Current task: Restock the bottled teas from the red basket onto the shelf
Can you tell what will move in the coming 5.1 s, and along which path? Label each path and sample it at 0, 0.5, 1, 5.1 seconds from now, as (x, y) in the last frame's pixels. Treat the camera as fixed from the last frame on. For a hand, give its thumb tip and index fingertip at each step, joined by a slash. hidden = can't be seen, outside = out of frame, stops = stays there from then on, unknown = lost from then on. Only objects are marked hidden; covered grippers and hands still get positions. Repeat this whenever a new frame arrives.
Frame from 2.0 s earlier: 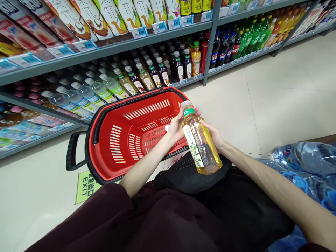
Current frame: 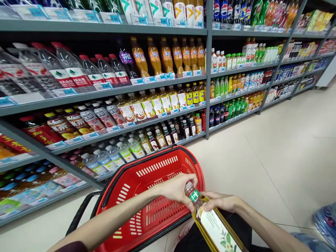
yellow tea bottle with white cap and floral label: (216, 225) (218, 240) (205, 174) hidden
left hand: (194, 219)/(193, 189) outside/(212, 236) (192, 186)/(207, 179) (178, 146)/(180, 148)

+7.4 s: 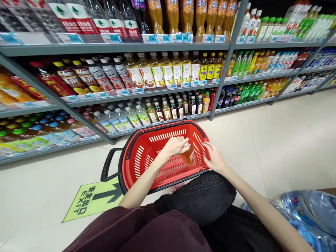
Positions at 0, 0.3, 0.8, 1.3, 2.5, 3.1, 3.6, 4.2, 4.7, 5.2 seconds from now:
yellow tea bottle with white cap and floral label: (185, 153) (187, 151) (196, 167) (202, 159) (200, 159) stops
left hand: (188, 145)/(185, 144) (187, 138)/(186, 138) (200, 137)/(197, 134) (197, 145)/(208, 152) (197, 146)/(201, 144) (195, 143)/(201, 146) (194, 145)/(198, 146) (194, 152)/(200, 143) stops
right hand: (204, 155)/(201, 144) (190, 169)/(193, 143) (194, 170)/(193, 158) (207, 151)/(198, 151) (208, 148)/(199, 148) (206, 151)/(201, 150) (205, 151)/(201, 150) (205, 150)/(201, 153) (206, 149)/(199, 152) (206, 148)/(198, 152)

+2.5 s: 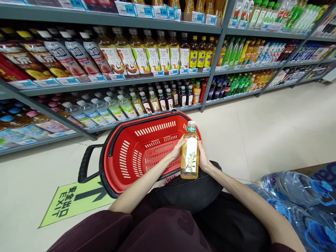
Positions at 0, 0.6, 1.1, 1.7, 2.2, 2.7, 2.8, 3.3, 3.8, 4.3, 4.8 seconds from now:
yellow tea bottle with white cap and floral label: (190, 152) (189, 152) (189, 152) (189, 153) (189, 153) (190, 153) (190, 152) (189, 152) (188, 154) (187, 156) (181, 160)
left hand: (187, 139)/(192, 137) (185, 136)/(191, 138) (184, 137)/(189, 138) (184, 145)/(191, 135) (185, 146)/(190, 137) (185, 146)/(190, 137) (185, 145)/(190, 138) (186, 136)/(190, 134) (187, 134)/(188, 135) (184, 136)/(186, 136) (179, 137)/(181, 133)
right hand: (199, 140)/(189, 140) (196, 143)/(192, 143) (196, 143)/(191, 143) (196, 142)/(192, 145) (196, 141)/(190, 144) (197, 140)/(188, 144) (197, 140)/(188, 145) (197, 140)/(190, 144) (194, 142)/(189, 146) (192, 144)/(190, 142) (185, 147)/(182, 145)

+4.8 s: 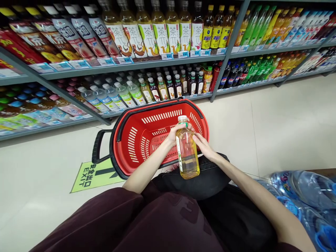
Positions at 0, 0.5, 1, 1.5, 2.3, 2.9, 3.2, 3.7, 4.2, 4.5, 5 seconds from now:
yellow tea bottle with white cap and floral label: (187, 149) (188, 150) (192, 152) (191, 152) (184, 155) (185, 156) (190, 157) stops
right hand: (193, 136)/(189, 134) (192, 137)/(191, 135) (194, 139)/(196, 137) (194, 138)/(196, 137) (186, 149)/(183, 138) (190, 141)/(183, 140) (193, 139)/(185, 138) (194, 140)/(187, 140) stops

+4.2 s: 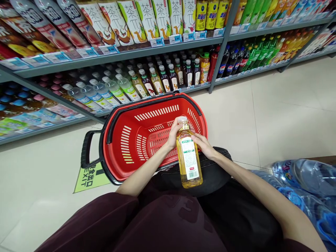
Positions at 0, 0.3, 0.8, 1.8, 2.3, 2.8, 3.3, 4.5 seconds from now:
yellow tea bottle with white cap and floral label: (188, 154) (188, 154) (188, 154) (186, 154) (183, 159) (182, 160) (185, 162) (178, 166)
left hand: (184, 124)/(185, 120) (183, 122)/(185, 121) (183, 122)/(185, 120) (185, 125)/(184, 120) (179, 128)/(184, 116) (181, 130)/(189, 118) (186, 130)/(188, 120) (186, 131)/(190, 128)
right hand: (191, 136)/(184, 136) (191, 136)/(184, 136) (190, 136)/(185, 137) (189, 137)/(183, 136) (190, 134)/(186, 139) (182, 151)/(179, 143) (185, 140)/(180, 143) (177, 151)/(175, 143)

